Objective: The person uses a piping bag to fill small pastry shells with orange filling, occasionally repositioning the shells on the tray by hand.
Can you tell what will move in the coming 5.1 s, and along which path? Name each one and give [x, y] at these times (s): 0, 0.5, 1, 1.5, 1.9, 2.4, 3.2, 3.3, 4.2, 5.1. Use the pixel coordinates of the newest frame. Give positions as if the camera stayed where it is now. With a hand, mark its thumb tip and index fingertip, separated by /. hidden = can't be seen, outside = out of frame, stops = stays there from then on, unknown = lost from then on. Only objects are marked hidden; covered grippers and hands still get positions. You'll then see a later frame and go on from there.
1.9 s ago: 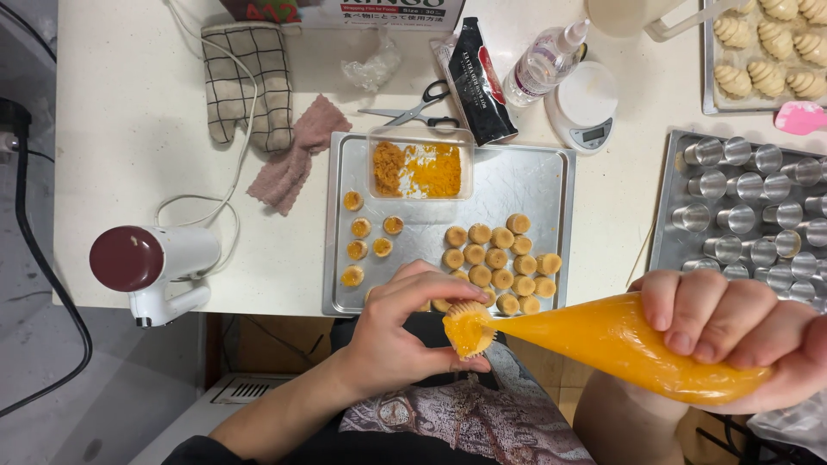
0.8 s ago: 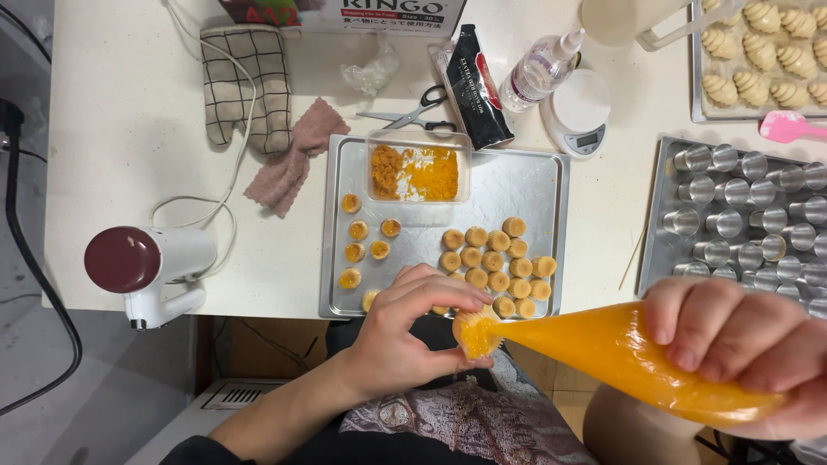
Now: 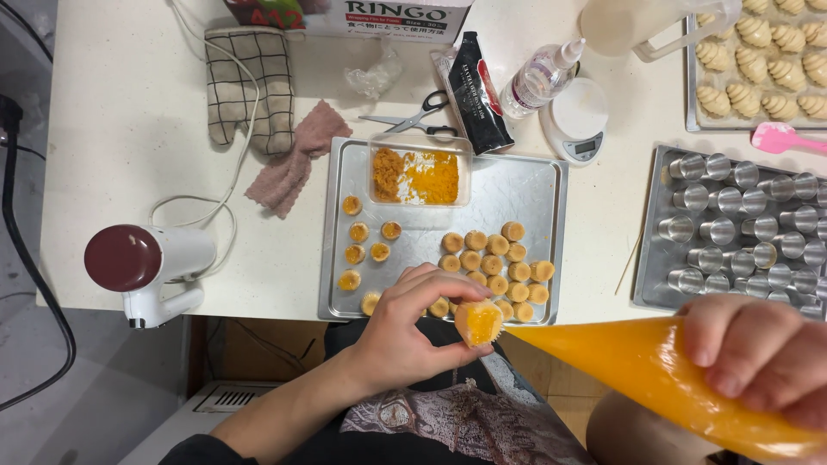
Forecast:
piping bag of orange filling: [653, 368] [635, 367] [633, 363] [646, 367] [625, 381] [627, 378] [653, 384] [656, 383] [633, 337] [643, 377]
small fluted pastry shell: [478, 323] [485, 328] [487, 326] [489, 328] [493, 327] [494, 329] [496, 334] [494, 336] [382, 270] [418, 231]
left hand: [487, 352]/[479, 300] [489, 352]/[484, 301] [488, 351]/[484, 302] [489, 356]/[483, 303] [492, 355]/[486, 302] [492, 358]/[486, 305] [488, 368]/[483, 308] [486, 369]/[481, 308] [395, 282]/[384, 254] [419, 246]/[406, 219]
right hand: [824, 447]/[787, 422] [782, 443]/[756, 416] [785, 433]/[752, 411] [826, 447]/[773, 424] [826, 454]/[748, 435] [801, 456]/[748, 434] outside/[783, 453] [813, 461]/[782, 450] [750, 323]/[698, 357] [769, 374]/[709, 409]

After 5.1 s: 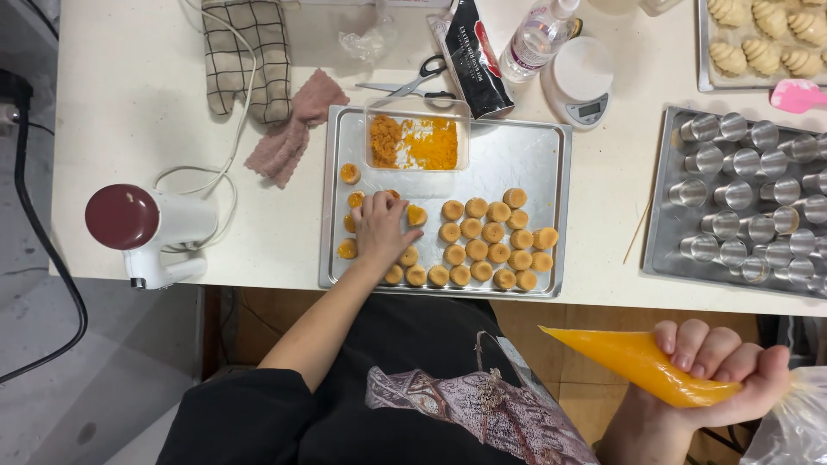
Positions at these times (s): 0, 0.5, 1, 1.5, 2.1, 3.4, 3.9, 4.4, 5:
piping bag of orange filling: [646, 362] [640, 357] [636, 354] [650, 330] [638, 319] [636, 329] [638, 336] stops
small fluted pastry shell: [408, 257] [410, 252] [420, 249] [475, 283] [489, 292] [499, 312] [498, 314] [499, 313] [503, 322]
left hand: [420, 234]/[406, 207] [420, 267]/[406, 236] [418, 262]/[415, 240] [463, 291]/[481, 260] [490, 327]/[500, 255] [495, 351]/[509, 289] [495, 353]/[509, 290] [495, 354]/[510, 289] [497, 360]/[513, 297]
right hand: [776, 356]/[713, 392] [775, 344]/[708, 384] [771, 345]/[706, 380] outside/[746, 353] outside/[730, 338] outside/[741, 351] outside/[747, 359] outside/[753, 361] outside/[753, 362]

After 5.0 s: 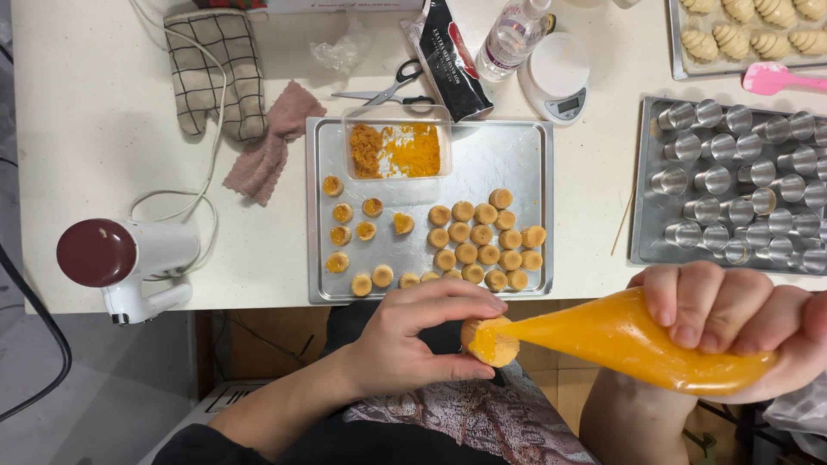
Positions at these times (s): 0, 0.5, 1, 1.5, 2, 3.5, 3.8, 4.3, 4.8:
piping bag of orange filling: [633, 337] [635, 352] [638, 344] [634, 336] [635, 314] [636, 347] [634, 347] [611, 327] [609, 329]
small fluted pastry shell: [490, 340] [485, 333] [489, 344] [482, 337] [478, 338] [387, 251] stops
small fluted pastry shell: [381, 275] [381, 275] [381, 275] [381, 275] [381, 275] [381, 275] [380, 276] [429, 292] [477, 336]
left hand: [486, 378]/[498, 311] [483, 376]/[490, 304] [482, 385]/[494, 315] [477, 376]/[485, 294] [471, 374]/[482, 289] [372, 274]/[362, 245] [385, 290]/[374, 260] [434, 303]/[428, 267] [483, 357]/[486, 299]
right hand: outside/[742, 358] outside/[746, 372] outside/[752, 361] outside/[739, 361] outside/[734, 334] [753, 326]/[702, 369] [755, 324]/[703, 368] [742, 291]/[683, 346] [782, 290]/[698, 347]

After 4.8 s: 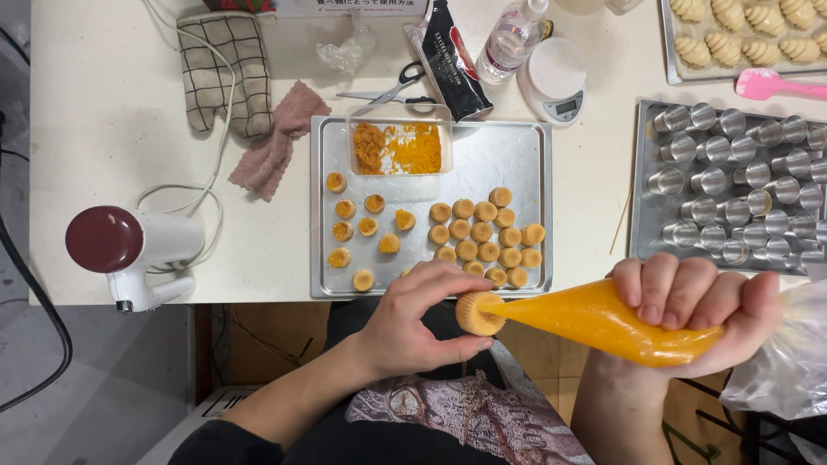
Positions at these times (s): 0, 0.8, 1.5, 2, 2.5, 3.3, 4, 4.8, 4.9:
piping bag of orange filling: [607, 320] [606, 332] [609, 337] [624, 329] [617, 342] [619, 343] [647, 346] [622, 320] [619, 320]
small fluted pastry shell: [479, 313] [484, 310] [489, 313] [499, 326] [498, 316] [495, 318] [454, 294] [392, 270] [385, 267]
left hand: [483, 345]/[487, 287] [486, 348]/[488, 289] [486, 351]/[489, 290] [488, 365]/[497, 305] [486, 353]/[490, 294] [486, 354]/[487, 292] [462, 332]/[456, 274] [408, 284]/[401, 254] [403, 279]/[395, 252]
right hand: [775, 279]/[695, 335] [774, 285]/[698, 343] [781, 288]/[709, 346] [807, 290]/[721, 344] [802, 300]/[722, 356] [810, 305]/[727, 358] [824, 318]/[750, 367] [782, 276]/[705, 334] [782, 272]/[704, 335]

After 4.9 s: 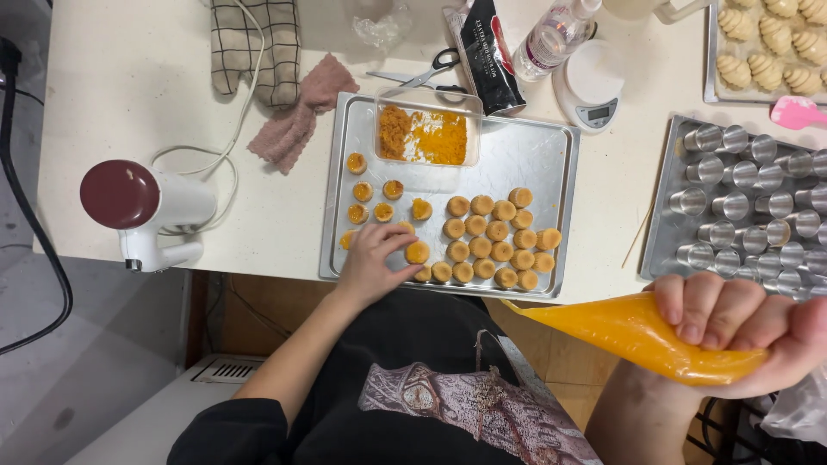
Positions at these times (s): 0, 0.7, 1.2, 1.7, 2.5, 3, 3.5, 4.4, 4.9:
piping bag of orange filling: [643, 335] [642, 336] [637, 327] [630, 325] [631, 330] [631, 328] [626, 330] [622, 327] [611, 321]
small fluted pastry shell: [380, 263] [380, 263] [380, 263] [415, 267] [469, 283] [473, 289] [475, 290] [475, 277] [476, 285]
left hand: [420, 267]/[415, 239] [427, 262]/[426, 236] [369, 280]/[363, 246] [423, 282]/[413, 253] [480, 313]/[476, 265] [481, 315]/[483, 268] [484, 319]/[486, 270] [477, 299]/[487, 244] [482, 309]/[480, 234]
right hand: [823, 307]/[734, 359] [814, 307]/[731, 358] [801, 293]/[721, 348] [808, 287]/[719, 347] [818, 294]/[726, 350] [824, 294]/[729, 349] [797, 295]/[713, 349] [787, 297]/[708, 348] [768, 289]/[694, 340]

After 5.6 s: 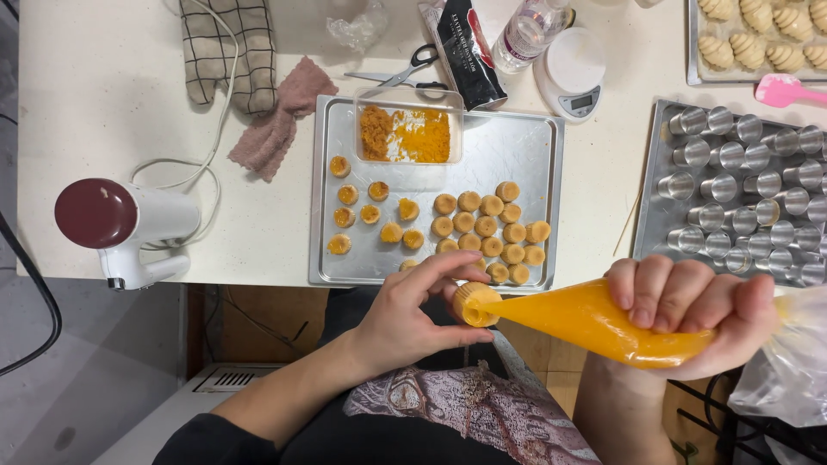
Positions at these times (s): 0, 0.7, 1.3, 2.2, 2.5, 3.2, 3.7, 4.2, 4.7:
piping bag of orange filling: [605, 320] [609, 321] [608, 326] [616, 328] [613, 339] [642, 358] [622, 381] [627, 383] [631, 379]
left hand: [484, 338]/[479, 252] [486, 345]/[482, 258] [486, 345]/[484, 260] [488, 350]/[487, 262] [486, 344]/[483, 257] [483, 354]/[475, 261] [495, 338]/[486, 260] [499, 344]/[486, 259] [492, 360]/[485, 267]
right hand: [770, 281]/[692, 334] [782, 287]/[701, 332] [781, 293]/[703, 340] [789, 299]/[711, 341] [787, 305]/[711, 352] outside/[755, 386] [810, 448]/[733, 433] outside/[741, 436] outside/[750, 426]

